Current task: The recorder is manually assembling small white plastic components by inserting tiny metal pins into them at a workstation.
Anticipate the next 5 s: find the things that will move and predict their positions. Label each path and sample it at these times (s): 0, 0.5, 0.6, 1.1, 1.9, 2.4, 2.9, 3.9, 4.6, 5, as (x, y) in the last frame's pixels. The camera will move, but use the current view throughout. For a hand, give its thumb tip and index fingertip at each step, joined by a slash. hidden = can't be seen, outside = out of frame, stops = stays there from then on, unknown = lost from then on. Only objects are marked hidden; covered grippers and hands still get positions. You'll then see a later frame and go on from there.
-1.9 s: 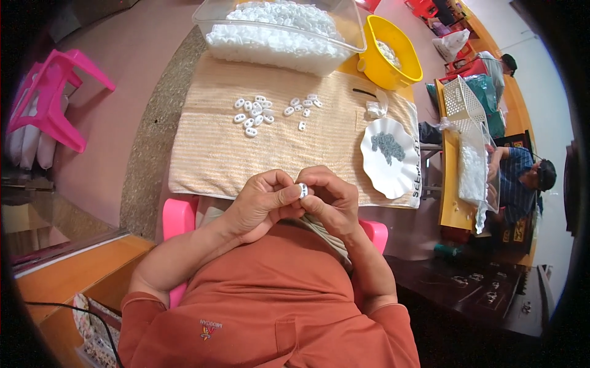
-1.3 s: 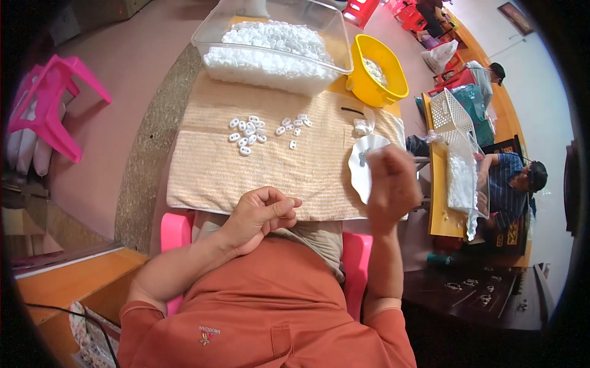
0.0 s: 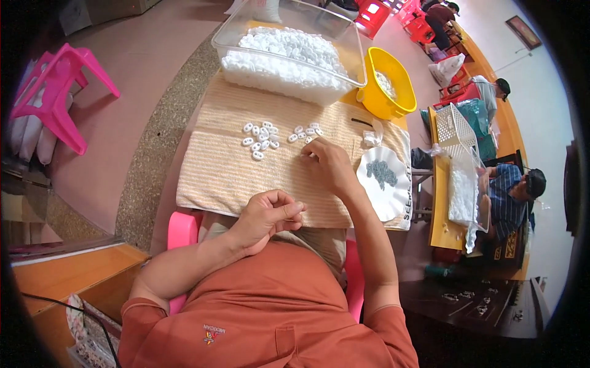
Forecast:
small white plastic insert: (302, 172) (299, 196) (301, 200) (303, 205) stops
right hand: (307, 158)/(309, 153) (305, 202)/(300, 196) (306, 204)/(301, 199) (308, 207)/(303, 201) (311, 207)/(308, 202) (389, 189)/(391, 180) (389, 186)/(389, 182) (387, 191)/(388, 188) stops

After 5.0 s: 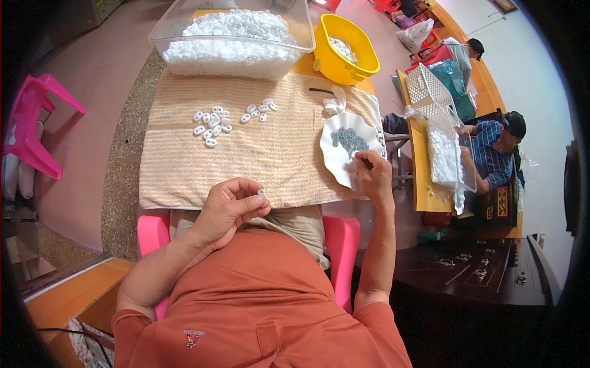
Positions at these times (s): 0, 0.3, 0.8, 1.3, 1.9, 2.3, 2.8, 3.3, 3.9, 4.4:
right hand: (359, 161)/(359, 157) (360, 158)/(361, 156) (352, 161)/(351, 160) (281, 196)/(278, 194) (275, 199)/(272, 196) (277, 196)/(274, 195) (277, 198)/(275, 196) (275, 198)/(273, 198) (274, 199)/(270, 204) (280, 191)/(273, 191)

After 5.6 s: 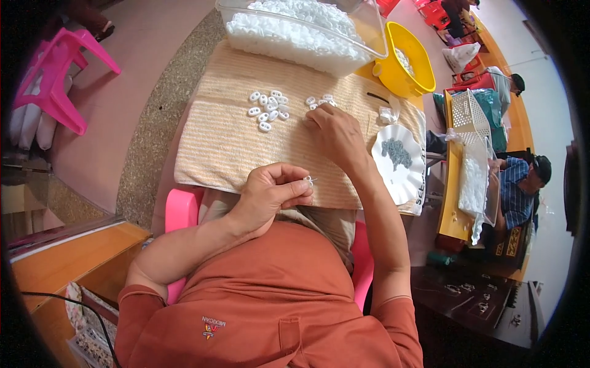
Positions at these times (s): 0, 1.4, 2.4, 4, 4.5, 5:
right hand: (314, 123)/(314, 118) (323, 134)/(322, 129) (327, 144)/(321, 137) (322, 185)/(318, 168) (322, 187)/(318, 170) (320, 191)/(314, 174)

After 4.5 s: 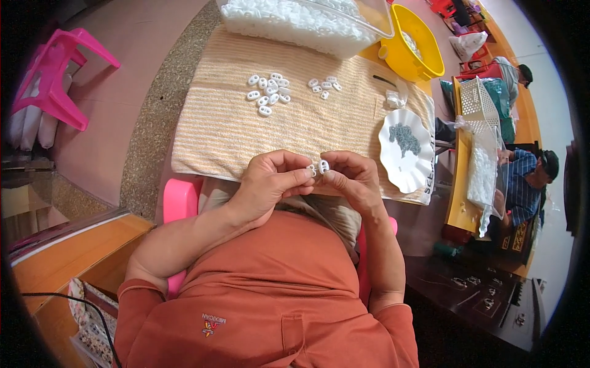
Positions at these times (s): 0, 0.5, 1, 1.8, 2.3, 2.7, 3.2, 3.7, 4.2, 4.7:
white oval plastic housing: (324, 167) (318, 170) (318, 172) (317, 175) (317, 176) (318, 178) stops
right hand: (327, 174)/(322, 156) (324, 178)/(318, 160) (323, 178)/(317, 165) (321, 183)/(315, 169) (319, 185)/(315, 169) (320, 186)/(316, 170) (320, 186)/(316, 170) (320, 186)/(316, 170) (321, 187)/(316, 172) (323, 191)/(319, 171)

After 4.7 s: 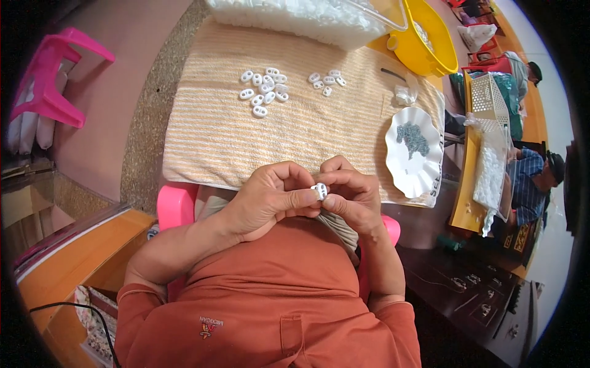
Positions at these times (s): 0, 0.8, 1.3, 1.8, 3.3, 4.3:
left hand: (311, 194)/(311, 183) (313, 203)/(305, 198) (312, 197)/(311, 190) (311, 189)/(315, 182) (312, 189)/(314, 184) (304, 175)/(310, 174)
right hand: (322, 201)/(319, 181) (317, 212)/(315, 190) (314, 212)/(317, 186) (470, 130)/(486, 121) (330, 94)/(332, 92) (319, 186)/(320, 176)

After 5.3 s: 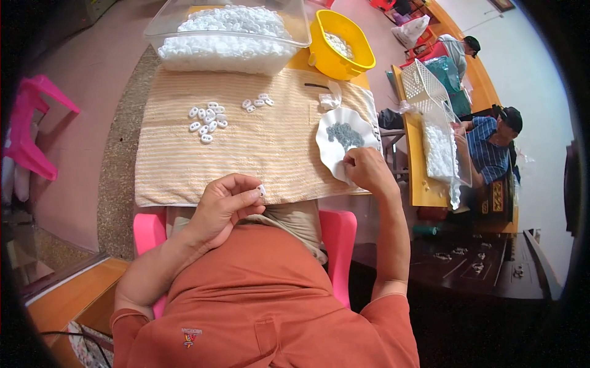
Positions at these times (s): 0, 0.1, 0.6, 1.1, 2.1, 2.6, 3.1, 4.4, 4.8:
right hand: (351, 163)/(349, 160) (351, 165)/(349, 160) (318, 170)/(320, 165) (267, 183)/(271, 178) (270, 189)/(267, 185) (270, 188)/(269, 186) (270, 188)/(268, 186) (269, 190)/(267, 193) (269, 188)/(268, 194)

